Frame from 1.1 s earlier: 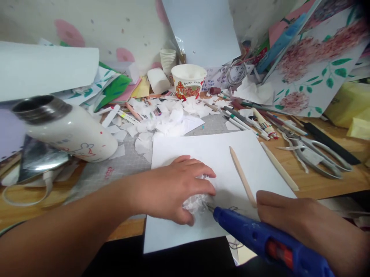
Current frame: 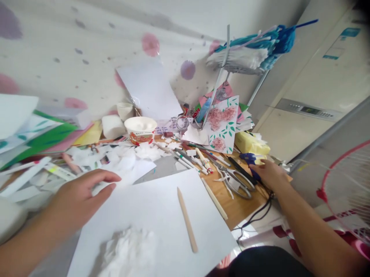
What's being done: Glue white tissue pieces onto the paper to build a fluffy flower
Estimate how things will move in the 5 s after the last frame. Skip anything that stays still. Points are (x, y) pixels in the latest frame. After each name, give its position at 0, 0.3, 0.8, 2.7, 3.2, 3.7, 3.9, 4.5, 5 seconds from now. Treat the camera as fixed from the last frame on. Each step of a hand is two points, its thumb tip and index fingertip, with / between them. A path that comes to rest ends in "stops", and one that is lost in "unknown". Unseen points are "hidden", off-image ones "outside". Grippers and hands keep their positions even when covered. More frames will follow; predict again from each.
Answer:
blue hot glue gun: (251, 162) (246, 168) stops
pointed flat wooden stick: (187, 220) (187, 220) (187, 220) hidden (220, 202) (212, 205) (209, 206) (212, 229) (208, 219)
small white tissue piece: hidden hidden hidden hidden hidden (106, 182) (116, 187) (145, 238) (147, 230)
left hand: (117, 183)/(116, 182) (117, 184)/(119, 184) (118, 194)/(132, 190) (117, 202)/(133, 201) (98, 184)/(110, 177) (104, 178)/(105, 183) (114, 183)/(114, 188) (135, 241)/(130, 249) (133, 227)/(135, 237)

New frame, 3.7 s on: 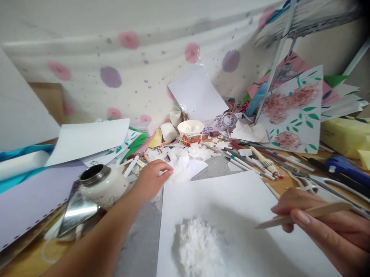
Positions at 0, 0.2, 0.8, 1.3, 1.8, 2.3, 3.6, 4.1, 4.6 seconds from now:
pointed flat wooden stick: (299, 217) (294, 218) (315, 249) (306, 233) (274, 228) (302, 205) (290, 205) (295, 238) (294, 230)
small white tissue piece: (172, 174) (181, 178) (212, 229) (214, 222) (217, 241) (197, 202) (259, 192) (252, 226) (253, 227)
left hand: (171, 170)/(172, 174) (179, 175)/(179, 179) (204, 229)/(201, 234) (201, 215)/(205, 225) (224, 244)/(217, 239) (194, 192)/(193, 199) unknown

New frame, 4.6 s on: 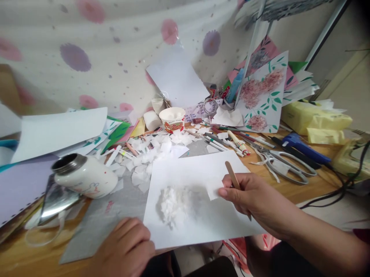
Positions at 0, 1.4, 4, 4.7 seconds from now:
pointed flat wooden stick: (237, 187) (199, 231) hidden (225, 226)
small white tissue piece: (214, 192) (187, 227) (183, 210) (185, 213)
left hand: (146, 248)/(150, 257) (175, 224)/(177, 238) (177, 205)/(176, 212) (178, 207)/(182, 212)
right hand: (213, 190)/(228, 195) (214, 245)/(206, 245) unknown

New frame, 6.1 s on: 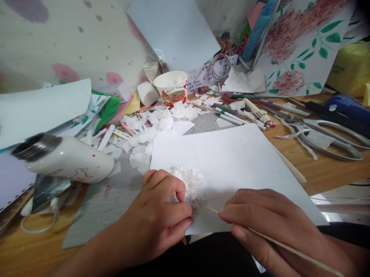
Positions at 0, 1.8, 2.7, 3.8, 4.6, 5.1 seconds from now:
pointed flat wooden stick: (272, 240) (206, 225) (250, 249) (265, 192) (252, 224) (245, 211)
small white tissue piece: hidden (168, 126) (197, 204) (198, 197) (193, 205) (193, 204)
left hand: (187, 212)/(191, 217) (166, 129)/(163, 125) (183, 199)/(188, 201) (178, 203)/(186, 203) (180, 200)/(185, 207) (183, 205)/(188, 207)
right hand: (244, 228)/(225, 230) (223, 251)/(217, 250) (257, 257)/(228, 249) (241, 187)/(235, 205) (230, 217)/(216, 226) (228, 213)/(221, 215)

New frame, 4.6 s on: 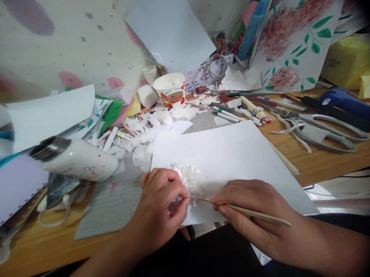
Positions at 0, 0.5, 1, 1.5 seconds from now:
pointed flat wooden stick: (243, 211) (238, 201) (237, 212) (249, 199)
right hand: (223, 206)/(211, 214) (222, 203)/(216, 204) (230, 216)/(224, 222) (240, 201)/(246, 210)

